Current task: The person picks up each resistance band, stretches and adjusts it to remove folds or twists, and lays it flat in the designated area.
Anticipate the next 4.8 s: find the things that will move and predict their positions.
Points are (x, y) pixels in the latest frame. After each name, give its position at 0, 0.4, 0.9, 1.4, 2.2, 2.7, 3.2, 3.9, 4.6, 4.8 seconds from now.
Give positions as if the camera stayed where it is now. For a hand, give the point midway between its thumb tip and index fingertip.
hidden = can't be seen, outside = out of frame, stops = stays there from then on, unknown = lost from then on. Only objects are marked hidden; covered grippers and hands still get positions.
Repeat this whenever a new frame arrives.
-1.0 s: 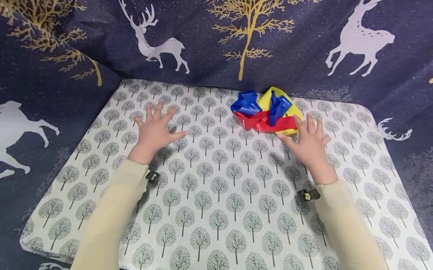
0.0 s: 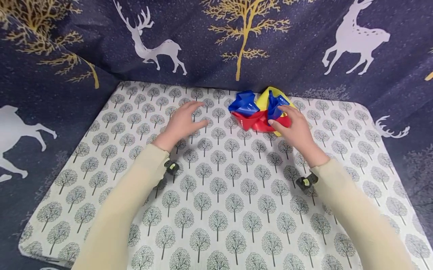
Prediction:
blue resistance band: (243, 103) (243, 103) (243, 103) (243, 103) (244, 104) (245, 103) (238, 96) (242, 99) (235, 110) (232, 110)
left hand: (205, 111) (210, 105) (218, 105) (230, 107) (236, 111) (237, 108) (236, 93) (235, 98) (232, 101) (226, 94)
right hand: (274, 114) (269, 107) (264, 106) (259, 108) (255, 108) (254, 101) (253, 83) (256, 74) (249, 85) (247, 92)

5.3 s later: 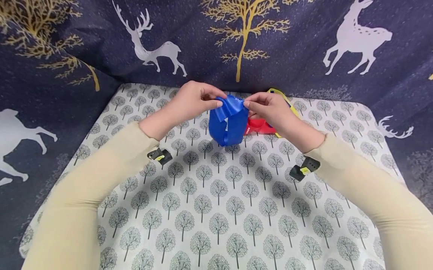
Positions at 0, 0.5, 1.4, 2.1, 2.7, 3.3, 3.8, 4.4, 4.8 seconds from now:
blue resistance band: (228, 121) (230, 120) (214, 106) (213, 119) (212, 121) (218, 121) (229, 130) (230, 158) (230, 165)
left hand: (223, 99) (231, 97) (198, 59) (181, 68) (176, 80) (172, 97) (179, 120) (178, 154) (177, 160)
right hand: (244, 104) (233, 111) (220, 144) (238, 153) (249, 145) (263, 135) (278, 139) (280, 165) (279, 172)

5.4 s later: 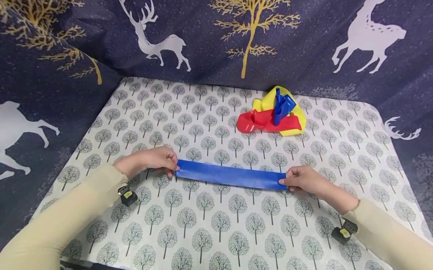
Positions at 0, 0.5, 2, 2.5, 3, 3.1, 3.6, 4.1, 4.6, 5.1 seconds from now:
left hand: (175, 171) (172, 174) (173, 170) (173, 159) (193, 110) (195, 107) (214, 105) (224, 110) (230, 115) (242, 122)
right hand: (282, 185) (279, 186) (280, 185) (286, 174) (300, 132) (301, 128) (294, 119) (278, 121) (270, 123) (267, 122)

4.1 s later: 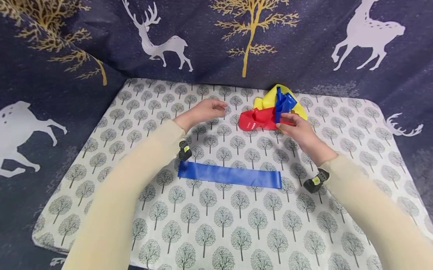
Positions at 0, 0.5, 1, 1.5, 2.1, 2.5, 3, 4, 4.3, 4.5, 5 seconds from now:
red resistance band: (266, 119) (266, 119) (265, 117) (264, 118) (261, 117) (256, 118) (249, 118) (233, 124) (228, 125) stops
left hand: (226, 109) (231, 114) (244, 120) (244, 121) (235, 122) (229, 121) (219, 116) (195, 123) (189, 125) stops
right hand: (279, 118) (270, 120) (268, 120) (266, 120) (261, 120) (262, 117) (262, 114) (265, 115) (265, 120) (268, 120) (265, 126)

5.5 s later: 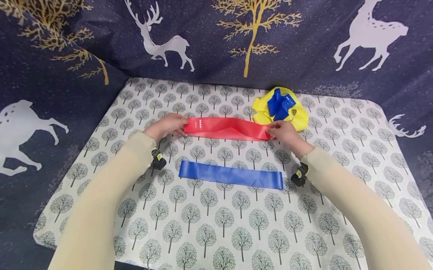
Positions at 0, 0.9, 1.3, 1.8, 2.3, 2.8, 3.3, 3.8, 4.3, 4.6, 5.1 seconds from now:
red resistance band: (227, 128) (227, 131) (229, 138) (231, 144) (231, 148) (232, 155) (231, 159) (230, 164) stops
left hand: (188, 124) (184, 125) (185, 132) (186, 138) (186, 143) (186, 151) (185, 154) (183, 159) stops
right hand: (267, 130) (270, 131) (273, 137) (274, 144) (274, 149) (276, 156) (276, 163) (275, 167) stops

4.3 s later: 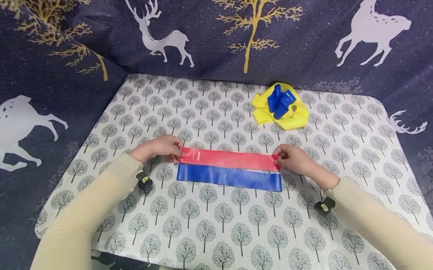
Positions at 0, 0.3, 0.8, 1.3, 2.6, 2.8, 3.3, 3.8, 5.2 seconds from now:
left hand: (182, 156) (182, 157) (182, 157) (182, 156) (205, 122) (213, 119) (224, 113) (232, 110) (259, 114)
right hand: (275, 161) (274, 164) (274, 164) (274, 163) (285, 126) (286, 120) (287, 111) (281, 111) (262, 112)

